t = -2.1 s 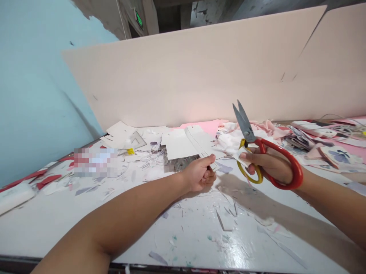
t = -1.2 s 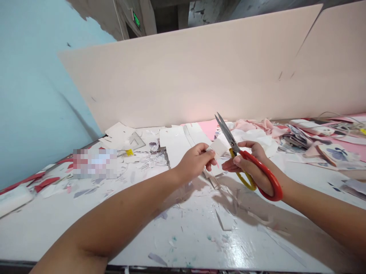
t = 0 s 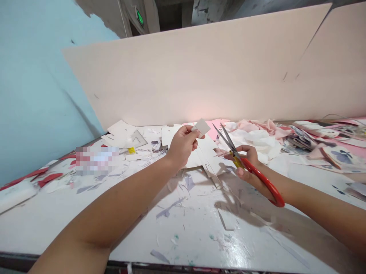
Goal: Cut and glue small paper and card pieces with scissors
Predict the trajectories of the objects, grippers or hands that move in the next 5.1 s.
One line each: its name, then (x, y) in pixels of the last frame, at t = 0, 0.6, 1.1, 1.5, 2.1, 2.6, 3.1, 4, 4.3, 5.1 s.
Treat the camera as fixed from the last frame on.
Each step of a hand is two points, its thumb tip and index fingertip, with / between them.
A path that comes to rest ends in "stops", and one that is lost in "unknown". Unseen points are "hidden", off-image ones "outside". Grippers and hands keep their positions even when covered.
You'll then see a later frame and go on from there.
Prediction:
scissors with red and yellow handles: (241, 161) (234, 163) (233, 163) (232, 163) (232, 163) (231, 163) (231, 159) (233, 159) (233, 158) (228, 156)
small white card piece: (201, 127) (210, 140) (211, 142) (211, 142) (211, 142) (211, 142) (212, 143) (204, 161) (207, 164) (208, 162)
left hand: (200, 131)/(198, 132) (215, 140)/(209, 146) (216, 141)/(210, 148) (216, 141)/(210, 147) (216, 141)/(210, 151) (215, 142)/(208, 151) (216, 142)/(208, 151) (209, 166)/(208, 165) (211, 171)/(211, 170) (213, 168)/(213, 170)
right hand: (233, 170)/(235, 152) (230, 171)/(230, 155) (229, 171)/(229, 155) (228, 170)/(229, 155) (228, 170)/(228, 155) (225, 169)/(229, 158) (224, 162)/(233, 163) (228, 166)/(232, 157) (229, 161)/(231, 154) (228, 161)/(230, 150)

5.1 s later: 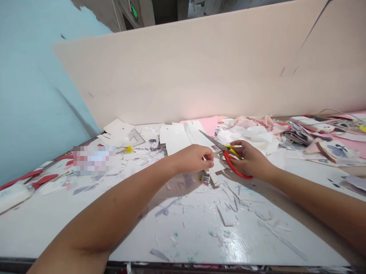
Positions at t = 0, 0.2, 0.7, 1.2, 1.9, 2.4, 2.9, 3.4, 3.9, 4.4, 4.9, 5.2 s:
scissors with red and yellow handles: (228, 152) (233, 147) (228, 151) (235, 155) (238, 157) (245, 161) stops
small white card piece: (207, 159) (207, 159) (211, 148) (157, 148) (156, 155) (169, 159) (187, 164) (185, 167) (191, 168) (197, 167) (198, 170) (198, 171)
pale pink paper piece: hidden hidden hidden (160, 169) (161, 165) (193, 149) (211, 175) (213, 172) (213, 173) (214, 170) (212, 171) (212, 172)
left hand: (212, 165)/(213, 167) (209, 164)/(212, 165) (207, 152)/(207, 155) (151, 157)/(148, 158) (151, 170)/(151, 161) (187, 158)/(168, 145) (197, 174)/(185, 169) (198, 178)/(185, 173) (191, 170)/(193, 171) (194, 170)/(200, 164) (196, 170)/(197, 170) (195, 171)/(195, 171)
right hand: (227, 158)/(229, 147) (231, 153)/(235, 141) (224, 155)/(229, 151) (237, 161)/(241, 160) (239, 159)/(246, 161) (214, 167)/(212, 154) (203, 177)/(199, 171) (207, 173)/(205, 167) (208, 175)/(203, 166) (209, 171)/(207, 167) stops

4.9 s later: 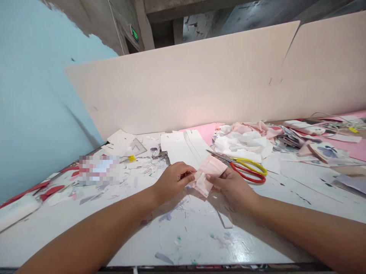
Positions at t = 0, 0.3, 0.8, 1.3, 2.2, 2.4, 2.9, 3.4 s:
left hand: (195, 175)/(196, 175) (194, 176)/(194, 176) (196, 181)/(196, 186) (197, 180)/(196, 183) (201, 178)/(198, 176) (202, 178)/(199, 179) stops

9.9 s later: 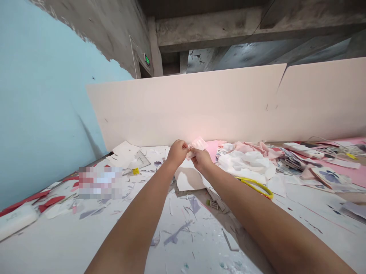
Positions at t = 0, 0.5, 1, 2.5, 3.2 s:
pale pink paper piece: (196, 146) (196, 147) (197, 146) (196, 142) (185, 155)

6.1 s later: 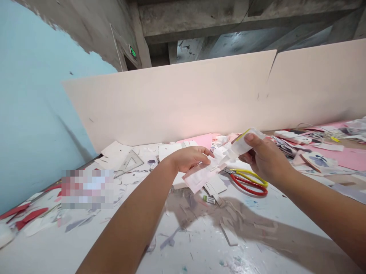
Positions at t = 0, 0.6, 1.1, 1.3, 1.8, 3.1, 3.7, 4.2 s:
pale pink paper piece: (202, 174) (203, 174) (203, 175) (202, 175) (202, 176) (216, 190) (218, 192) (213, 183)
small translucent glue bottle with yellow label: (243, 144) (242, 143) (243, 143) (243, 143) (242, 143) (252, 155) (255, 158) (242, 140)
left hand: (211, 164)/(214, 157) (210, 164)/(214, 158) (211, 165)/(215, 158) (210, 165)/(215, 158) (212, 165)/(216, 158) (222, 181)/(226, 173) (224, 183)/(228, 175) (219, 173)/(223, 165)
right hand: (244, 134)/(246, 152) (245, 132)/(252, 153) (246, 131)/(251, 152) (246, 131)/(251, 151) (242, 131)/(251, 150) (257, 125)/(255, 142) (261, 125)/(264, 147) (245, 133)/(240, 128)

